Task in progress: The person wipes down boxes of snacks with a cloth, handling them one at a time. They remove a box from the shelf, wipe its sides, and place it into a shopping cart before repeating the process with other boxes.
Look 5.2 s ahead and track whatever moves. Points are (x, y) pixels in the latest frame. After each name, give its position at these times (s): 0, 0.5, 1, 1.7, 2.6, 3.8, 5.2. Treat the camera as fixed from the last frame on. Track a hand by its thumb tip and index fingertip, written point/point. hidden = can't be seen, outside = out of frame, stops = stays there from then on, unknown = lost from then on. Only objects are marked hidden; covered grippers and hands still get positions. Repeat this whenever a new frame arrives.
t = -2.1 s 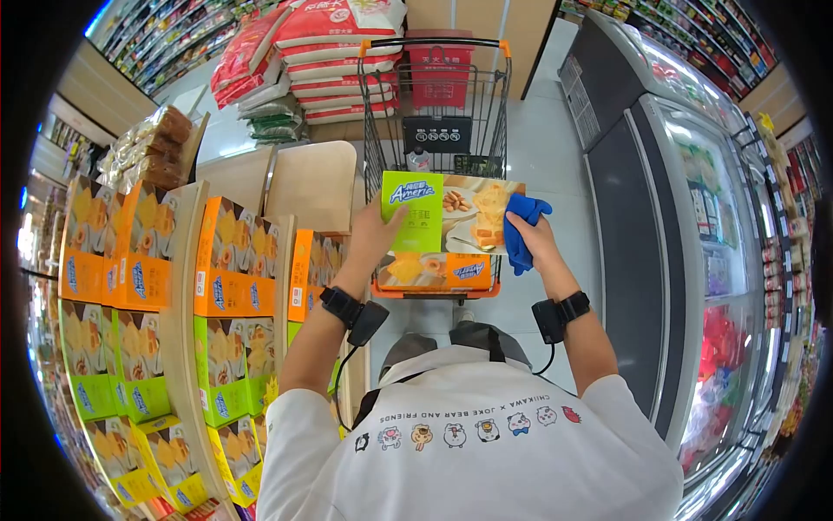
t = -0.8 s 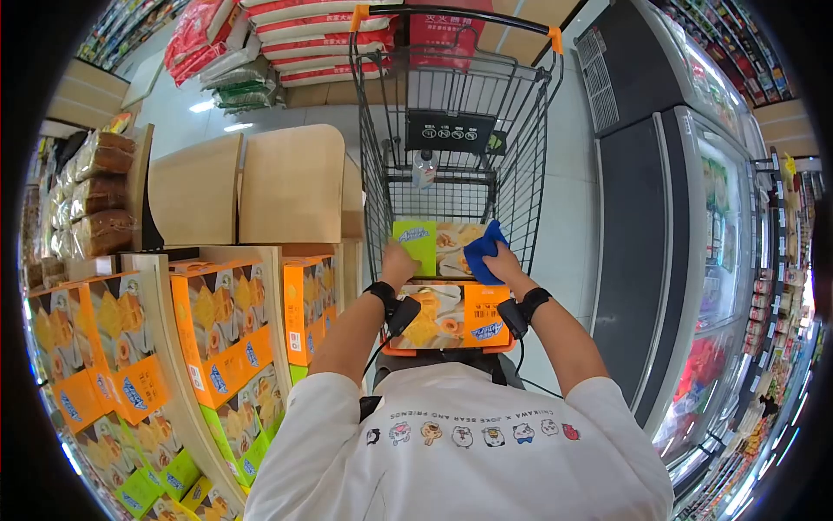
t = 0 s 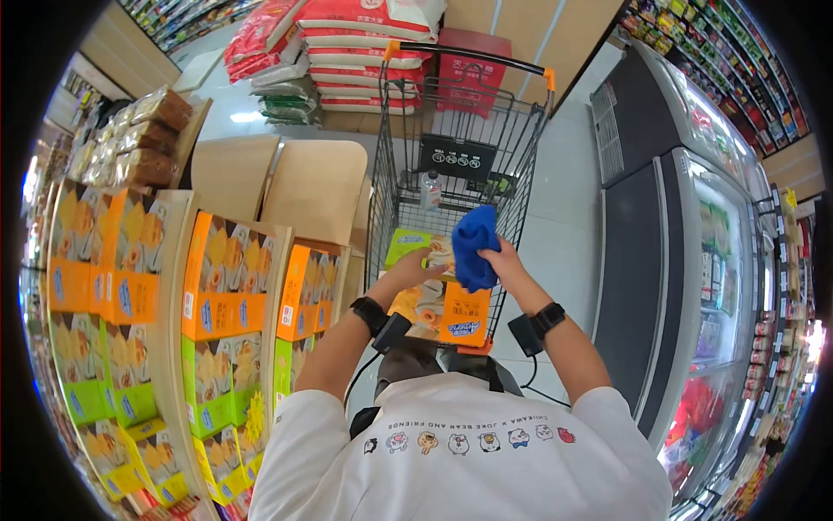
blue cleaning cloth: (475, 246) (395, 350) (250, 433) (157, 454) (151, 449) (120, 386) (135, 453)
yellow snack box: (158, 458) (158, 458) (158, 458) (161, 455) (161, 461) (145, 394) (143, 388)
left hand: (444, 271)/(433, 256) (392, 361)/(379, 340) (253, 445)/(240, 434) (177, 495)/(172, 503) (178, 495)/(175, 502) (153, 458)/(144, 458) (147, 448)/(137, 445)
right hand: (479, 253)/(476, 240) (402, 360)/(391, 340) (254, 439)/(239, 421) (159, 462)/(139, 441) (155, 456)/(130, 436) (113, 386)/(107, 372) (151, 459)/(136, 458)

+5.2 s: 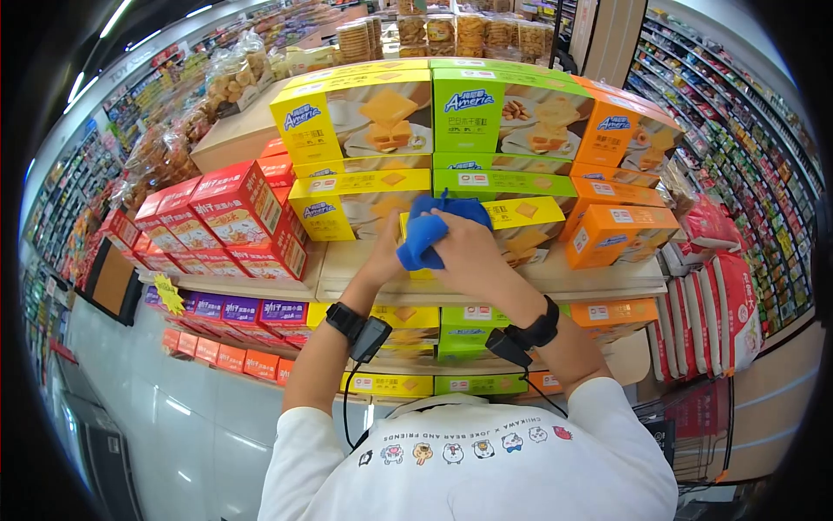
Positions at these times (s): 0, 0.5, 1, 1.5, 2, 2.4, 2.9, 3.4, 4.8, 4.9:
blue cleaning cloth: (436, 229) (452, 228) (547, 213) (529, 214) (437, 228) (541, 212) (527, 215) (447, 231) (445, 226) (475, 221)
right hand: (432, 261)/(426, 226) (445, 257)/(437, 221) (534, 229)/(542, 214) (506, 232)/(514, 214) (420, 255)/(419, 233) (526, 230)/(536, 214) (504, 237)/(514, 216) (434, 261)/(433, 235) (433, 257)/(438, 235) (460, 246)/(468, 227)

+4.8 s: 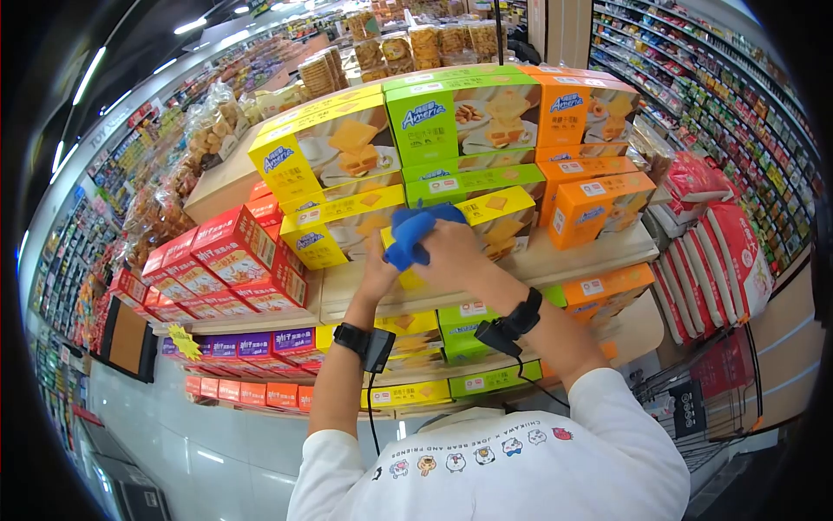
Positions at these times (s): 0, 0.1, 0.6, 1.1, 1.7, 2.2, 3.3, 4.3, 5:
blue cleaning cloth: (419, 232) (446, 222) (507, 202) (402, 243) (515, 208) (534, 223) (550, 259) (503, 278) (448, 306)
yellow snack box: (463, 232) (461, 235) (459, 240) (460, 233) (460, 242) (467, 251) (472, 261) stops
left hand: (414, 256)/(398, 229) (416, 260)/(398, 232) (417, 259)/(398, 233) (413, 259)/(407, 233) (417, 260)/(399, 235) (423, 287)/(405, 249) (406, 294)/(415, 293) (419, 302)/(425, 300) (413, 299)/(419, 299)
right hand: (414, 262)/(414, 241) (436, 248)/(440, 229) (491, 219)/(501, 205) (388, 269)/(387, 254) (502, 216)/(512, 208) (520, 230)/(527, 216) (530, 272)/(538, 251) (488, 308)/(489, 274) (436, 343)/(430, 311)

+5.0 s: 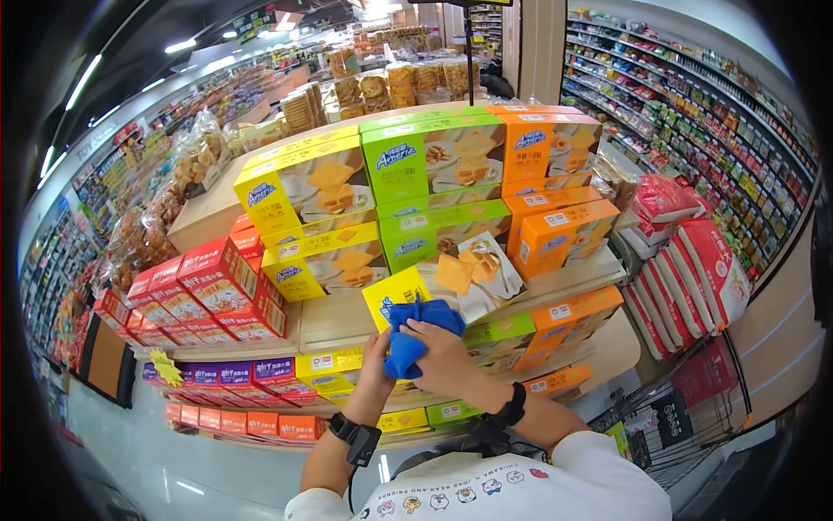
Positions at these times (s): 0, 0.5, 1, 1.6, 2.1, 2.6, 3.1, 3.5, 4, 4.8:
blue cleaning cloth: (419, 333) (505, 272) (430, 321) (485, 271) (408, 306) (465, 265) (441, 269) (446, 264) (418, 276) (400, 288)
right hand: (410, 368)/(403, 338) (490, 290)/(499, 270) (417, 354)/(412, 321) (466, 294)/(471, 270) (409, 335)/(398, 307) (453, 293)/(453, 263) (435, 299)/(429, 266) (440, 298)/(434, 261) (415, 307)/(403, 277) (397, 319)/(382, 283)

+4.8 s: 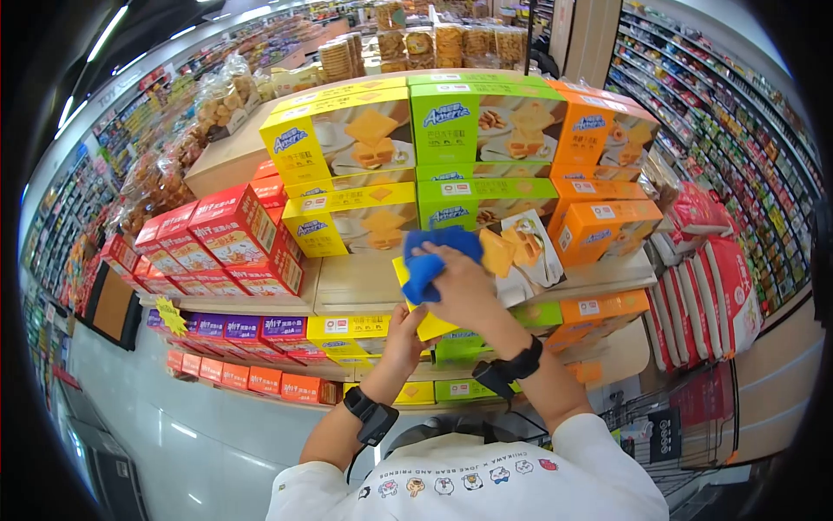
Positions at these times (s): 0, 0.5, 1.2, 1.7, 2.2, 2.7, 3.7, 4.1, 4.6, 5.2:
blue cleaning cloth: (436, 260) (534, 231) (539, 241) (563, 267) (539, 298) (547, 322) (529, 291) (565, 280) (601, 271) (484, 277)
yellow snack box: (478, 271) (471, 277) (474, 276) (471, 274) (448, 285) (489, 275) (489, 285) (500, 281) (500, 276) (507, 278)
left hand: (419, 304)/(422, 298) (422, 307)/(422, 303) (422, 309)/(423, 304) (403, 303)/(389, 278) (400, 315)/(377, 264) (478, 307)/(427, 230) (502, 300)/(488, 267) (509, 310)/(485, 267) (511, 310)/(486, 258) (493, 281)/(466, 237)
right hand: (428, 295)/(418, 253) (519, 255)/(528, 220) (522, 257)/(543, 230) (545, 267)/(566, 241) (521, 296)/(534, 278) (523, 315)/(537, 300) (492, 314)/(508, 278) (527, 300)/(546, 258) (569, 290)/(596, 261) (441, 298)/(461, 280)

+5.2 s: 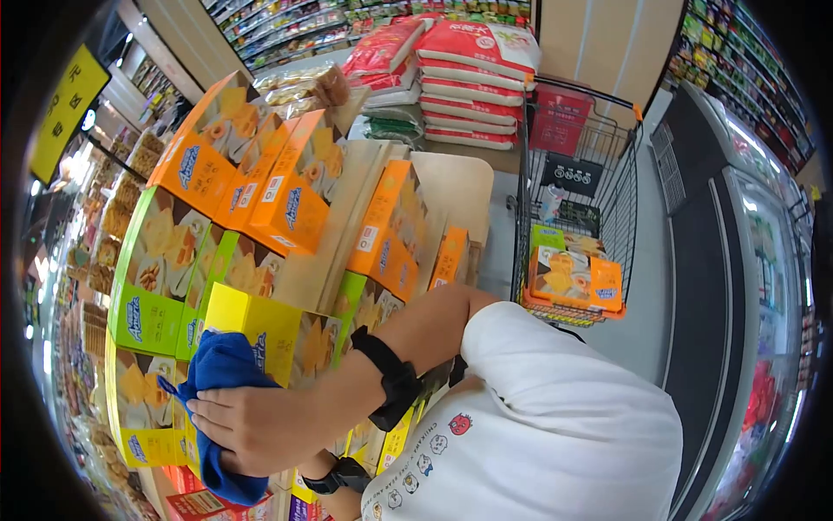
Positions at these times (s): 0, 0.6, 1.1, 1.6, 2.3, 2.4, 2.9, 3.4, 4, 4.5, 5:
blue cleaning cloth: (228, 410) (217, 303) (316, 307) (286, 297) (328, 307) (324, 311) (295, 301) (250, 317) (262, 317) (254, 342) (323, 383)
yellow snack box: (267, 352) (255, 366) (255, 353) (254, 360) (286, 374) (283, 378) (290, 435) (323, 432) (330, 431) (277, 452) (215, 411)
left hand: (260, 372)/(218, 375) (251, 367)/(215, 377) (246, 368)/(220, 375) (283, 381)/(245, 380) (308, 396)/(275, 392) (309, 400)/(278, 395) (251, 452)/(242, 470) (318, 512)/outside (306, 510)/(284, 518) (238, 485)/(227, 491) (232, 507)/(195, 464)
right hand: (231, 459)/(222, 435) (235, 352)/(240, 315) (293, 304)/(308, 307) (272, 284)/(267, 292) (310, 295)/(325, 313) (309, 294)/(320, 314) (298, 329)/(272, 320) (257, 287)/(244, 309) (268, 303)/(259, 308) (264, 330)/(243, 361) (312, 416)/(270, 393)

